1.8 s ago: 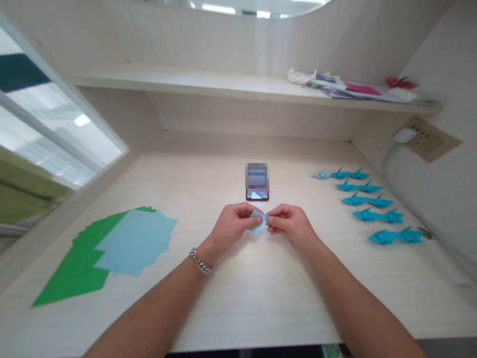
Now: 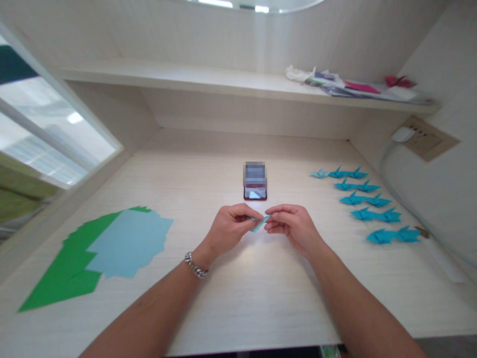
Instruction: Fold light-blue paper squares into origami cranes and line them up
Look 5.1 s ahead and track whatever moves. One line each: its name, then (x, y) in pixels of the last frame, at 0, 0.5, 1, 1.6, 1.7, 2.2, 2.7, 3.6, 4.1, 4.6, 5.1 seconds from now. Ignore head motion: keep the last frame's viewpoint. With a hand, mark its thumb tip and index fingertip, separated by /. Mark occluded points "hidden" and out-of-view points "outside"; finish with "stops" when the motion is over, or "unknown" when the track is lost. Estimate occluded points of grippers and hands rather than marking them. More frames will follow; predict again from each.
left hand: (261, 221)/(263, 221) (261, 222)/(263, 219) (257, 219)/(264, 216) (259, 215)/(259, 211) (259, 214)/(258, 210) (262, 221)/(261, 208) (262, 228)/(261, 207) (260, 217)/(260, 209) (258, 215)/(258, 209) (256, 213)/(254, 204) (259, 212)/(259, 216)
right hand: (271, 216)/(266, 213) (264, 218)/(264, 220) (263, 219)/(262, 220) (262, 218)/(261, 220) (262, 217)/(261, 220) (262, 217)/(261, 220) (262, 216)/(262, 220) (260, 216)/(260, 221) (258, 219)/(259, 223) (263, 214)/(263, 222) (270, 207)/(266, 217)

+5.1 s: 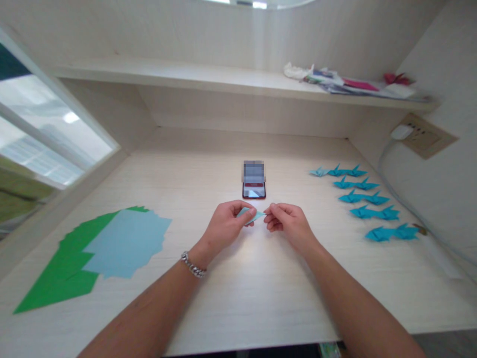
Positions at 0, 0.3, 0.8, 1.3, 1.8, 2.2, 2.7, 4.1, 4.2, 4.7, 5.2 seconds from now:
partly folded light-blue origami paper: (256, 216) (257, 217) (257, 214) (257, 215) (256, 217) (258, 216) (255, 221) (242, 207) (251, 213) (259, 230) (266, 221)
left hand: (258, 211)/(258, 215) (259, 212)/(259, 216) (257, 210)/(257, 215) (259, 211)/(259, 215) (261, 212)/(261, 216) (260, 212)/(260, 216) (263, 218)/(261, 223) (248, 205)/(248, 212) (251, 206)/(250, 213) (258, 224)/(260, 231) (259, 225)/(264, 213)
right hand: (269, 205)/(265, 215) (264, 212)/(264, 221) (263, 217)/(263, 219) (265, 215)/(264, 217) (262, 215)/(264, 221) (268, 210)/(267, 218) (262, 217)/(263, 226) (274, 222)/(270, 224) (272, 216)/(271, 218) (265, 223)/(265, 226) (275, 216)/(277, 220)

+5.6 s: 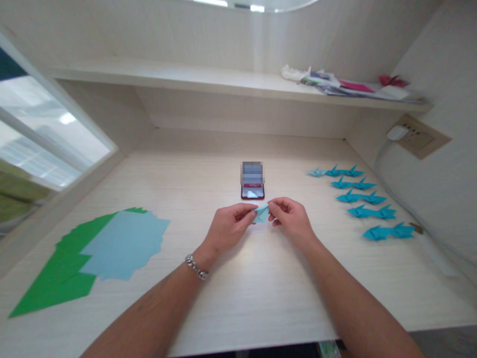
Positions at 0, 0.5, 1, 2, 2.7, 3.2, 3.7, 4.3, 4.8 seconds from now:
partly folded light-blue origami paper: (262, 214) (259, 207) (258, 211) (255, 215) (254, 215) (252, 212) (260, 210) stops
left hand: (257, 214)/(261, 211) (255, 209)/(256, 213) (258, 212)/(259, 212) (253, 211)/(254, 213) (252, 212)/(252, 216) (249, 210)/(251, 212) (259, 223)/(255, 202) (258, 222)/(258, 205) (255, 216)/(256, 210)
right hand: (269, 205)/(269, 206) (260, 214)/(264, 204) (265, 208)/(262, 204) (265, 213)/(258, 206) (259, 215)/(259, 211) (258, 220)/(254, 215) (261, 208)/(258, 212) (262, 207)/(251, 212) (273, 200)/(258, 205)

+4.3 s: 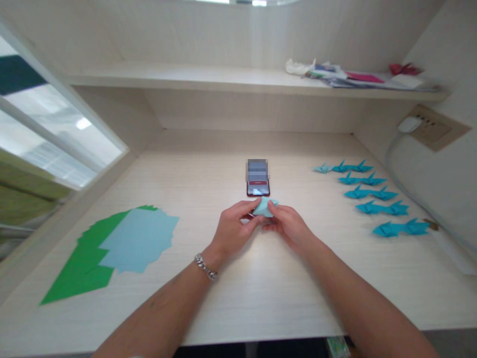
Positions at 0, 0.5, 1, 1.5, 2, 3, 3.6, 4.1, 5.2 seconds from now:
partly folded light-blue origami paper: (265, 207) (262, 205) (263, 209) (263, 211) (253, 216) (254, 220) (257, 220) (256, 219) (260, 225)
left hand: (263, 218)/(264, 201) (261, 212)/(261, 206) (260, 211)/(262, 205) (267, 219)/(265, 202) (259, 212)/(261, 206) (261, 214)/(262, 206) (262, 218)/(263, 208) (263, 217)/(268, 213) (264, 225)/(269, 227)
right hand: (267, 203)/(257, 208) (278, 196)/(263, 202) (267, 210)/(263, 207) (266, 211)/(266, 214) (259, 215)/(260, 214) (259, 217)/(258, 213) (264, 218)/(260, 213) (262, 217)/(258, 211) (262, 215)/(262, 212)

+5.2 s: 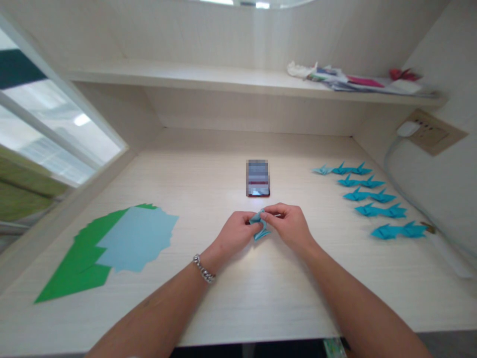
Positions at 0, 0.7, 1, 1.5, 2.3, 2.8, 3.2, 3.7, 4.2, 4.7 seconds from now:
partly folded light-blue origami paper: (259, 226) (259, 221) (257, 218) (256, 218) (265, 216) (266, 217) (267, 217) (264, 218) stops
left hand: (263, 225)/(268, 227) (263, 221)/(267, 226) (260, 216)/(264, 219) (260, 216)/(264, 208) (261, 211)/(266, 204) (261, 211)/(266, 205) (262, 215)/(265, 205) (263, 215)/(266, 205) (261, 216)/(264, 206) (261, 211)/(266, 206)

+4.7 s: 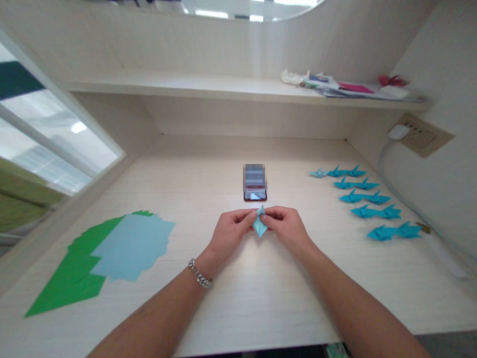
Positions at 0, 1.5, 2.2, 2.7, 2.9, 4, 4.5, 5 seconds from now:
partly folded light-blue origami paper: (260, 223) (260, 233) (261, 234) (261, 233) (260, 233) (258, 224) (261, 219) (259, 220)
left hand: (258, 215)/(263, 210) (265, 223)/(265, 227) (266, 227)/(265, 233) (265, 228)/(264, 233) (265, 227)/(264, 232) (257, 216)/(260, 211) (261, 219)/(259, 207) (261, 220)/(259, 209)
right hand: (260, 218)/(258, 214) (260, 219)/(260, 215) (261, 220)/(262, 219) (267, 210)/(264, 214) (266, 215)/(264, 217) (259, 220)/(258, 216) (262, 213)/(264, 209) (259, 216)/(261, 210)

